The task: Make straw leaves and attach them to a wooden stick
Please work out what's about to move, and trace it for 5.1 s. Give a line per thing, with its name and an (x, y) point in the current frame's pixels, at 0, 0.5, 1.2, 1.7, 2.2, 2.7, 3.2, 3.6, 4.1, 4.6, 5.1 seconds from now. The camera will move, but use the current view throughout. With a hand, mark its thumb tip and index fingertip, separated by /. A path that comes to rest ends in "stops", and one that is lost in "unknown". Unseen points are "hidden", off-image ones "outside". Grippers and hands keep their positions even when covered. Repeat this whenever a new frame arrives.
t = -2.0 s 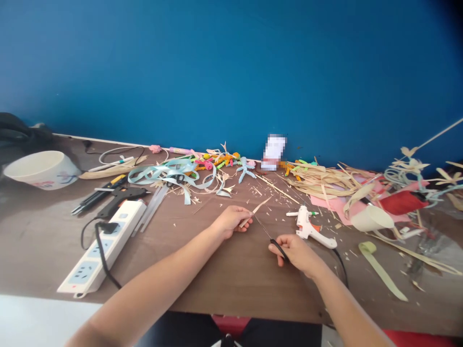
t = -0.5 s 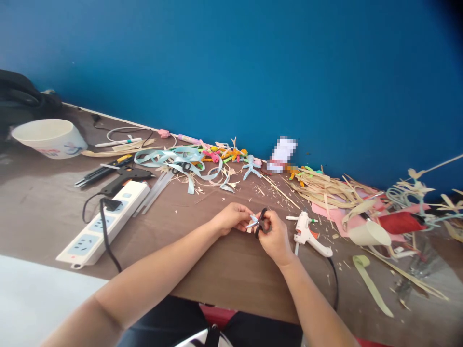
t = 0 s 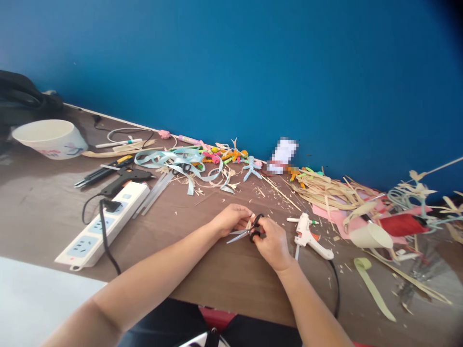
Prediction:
black-handled scissors: (250, 231) (276, 215) (273, 215) (275, 217) (266, 223) (260, 228) (260, 228) (260, 227) (281, 241) (283, 244) (285, 245)
pale straw leaf strip: (250, 223) (250, 226) (253, 230) (256, 223) (250, 212) (249, 209) (249, 210) (249, 210) (251, 216) (253, 220) (253, 223)
left hand: (257, 214)/(254, 219) (259, 214)/(254, 218) (262, 220)/(257, 213) (265, 221)/(259, 227) (255, 208)/(252, 211) (253, 206)/(250, 209) (253, 207)/(251, 210) (253, 207)/(250, 210) (255, 217)/(251, 220) (253, 221)/(251, 224) (252, 223)/(251, 227)
right hand: (258, 231)/(252, 225) (265, 220)/(269, 215) (260, 218)/(265, 215) (263, 219)/(269, 215) (257, 225)/(259, 225) (250, 231)/(258, 236) (251, 230)/(260, 237) (252, 229)/(261, 238) (278, 249)/(288, 253) (279, 256)/(293, 254) (281, 256)/(297, 255)

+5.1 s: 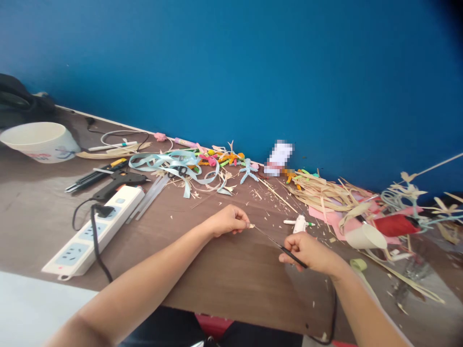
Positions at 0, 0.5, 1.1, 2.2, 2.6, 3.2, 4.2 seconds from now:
black-handled scissors: (281, 248) (282, 234) (266, 207) (258, 232) (259, 232) (259, 232) (261, 214)
left hand: (249, 226)/(248, 230) (252, 220)/(249, 223) (253, 216)/(252, 222) (250, 213)/(247, 214) stops
right hand: (278, 259)/(294, 258) (273, 242)/(282, 245) (253, 215)/(258, 210) (250, 238)/(256, 243) (252, 236)/(257, 244) (252, 236)/(258, 243) (248, 217)/(253, 216)

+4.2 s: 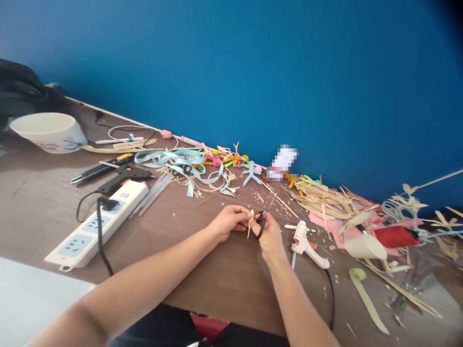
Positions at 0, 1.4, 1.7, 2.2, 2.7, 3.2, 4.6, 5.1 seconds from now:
black-handled scissors: (264, 217) (258, 240) (259, 239) (259, 239) (267, 249) (270, 258) (266, 250) (265, 248)
pale straw leaf strip: (250, 223) (250, 214) (250, 213) (250, 213) (246, 214) (246, 227) (247, 210) (247, 211)
left hand: (254, 214)/(252, 217) (249, 209)/(247, 211) (249, 209)/(247, 212) (249, 209)/(247, 212) (248, 207)/(244, 210) (252, 221)/(247, 221) (248, 208)/(245, 210) (246, 209)/(246, 209)
right hand: (250, 220)/(256, 218) (248, 246)/(258, 253) (249, 246)/(260, 254) (250, 246)/(264, 254) (262, 257)/(269, 269) (266, 270)/(281, 277) (260, 257)/(268, 270) (258, 253)/(266, 266)

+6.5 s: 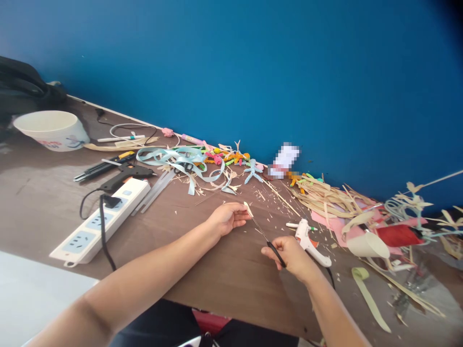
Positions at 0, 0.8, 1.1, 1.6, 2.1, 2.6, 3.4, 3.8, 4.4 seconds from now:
pale straw leaf strip: (248, 209) (248, 209) (246, 206) (247, 205) (251, 209) (253, 212) (258, 210) stops
left hand: (247, 208)/(247, 207) (247, 207)/(247, 207) (245, 203)/(244, 205) (249, 202)/(246, 206) (253, 207)/(250, 209) (253, 210)/(252, 201) (257, 216)/(255, 216) (255, 211)/(253, 217) (255, 210)/(250, 211)
right hand: (261, 248)/(276, 261) (262, 247)/(270, 262) (262, 252)/(274, 261) (264, 260)/(273, 254) (255, 210)/(254, 213) (253, 214)/(255, 218) (256, 211)/(258, 216) stops

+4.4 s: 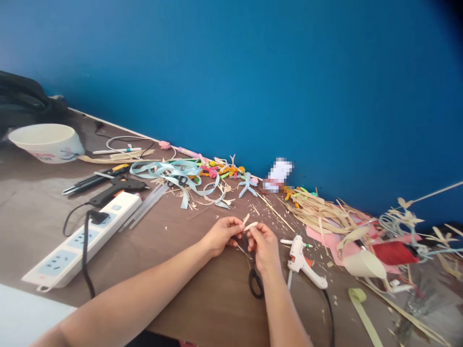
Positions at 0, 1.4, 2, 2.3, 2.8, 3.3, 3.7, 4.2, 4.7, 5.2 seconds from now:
thin wooden stick: (277, 213) (245, 224) (247, 232) (251, 235) (292, 227) (248, 227) (248, 235) (284, 226) (265, 227) (267, 226)
right hand: (250, 226)/(252, 231) (248, 223)/(247, 230) (247, 226)/(246, 237) (252, 226)/(250, 240) (287, 224)/(287, 230) (247, 228)/(250, 242) (248, 226)/(247, 243) (276, 221)/(274, 233) (252, 225)/(255, 229) (254, 225)/(254, 227)

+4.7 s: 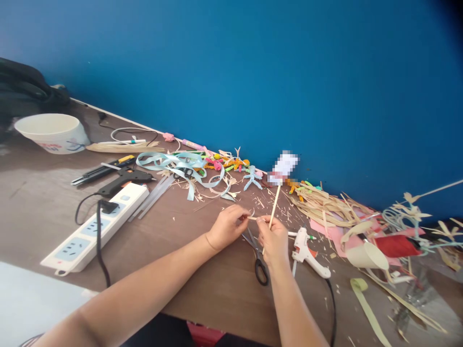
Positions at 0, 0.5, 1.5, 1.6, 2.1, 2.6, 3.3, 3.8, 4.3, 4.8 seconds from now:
thin wooden stick: (272, 219) (274, 217) (261, 215) (257, 218) (256, 219) (253, 218) (265, 227) (253, 215) (261, 223) (274, 219)
left hand: (247, 218)/(250, 217) (247, 215)/(250, 218) (251, 214)/(250, 217) (252, 216)/(252, 217) (254, 220)/(253, 220) (254, 221)/(252, 223) (255, 223)/(254, 224) (253, 220)/(252, 221) (254, 224)/(254, 224) (257, 227)/(257, 227)
right hand: (260, 216)/(261, 220) (261, 217)/(261, 219) (261, 219)/(256, 229) (259, 219)/(256, 232) (257, 219)/(256, 234) (254, 218)/(255, 237) (267, 219)/(273, 238) (255, 221)/(257, 236) (264, 216)/(265, 237) (263, 219)/(265, 222)

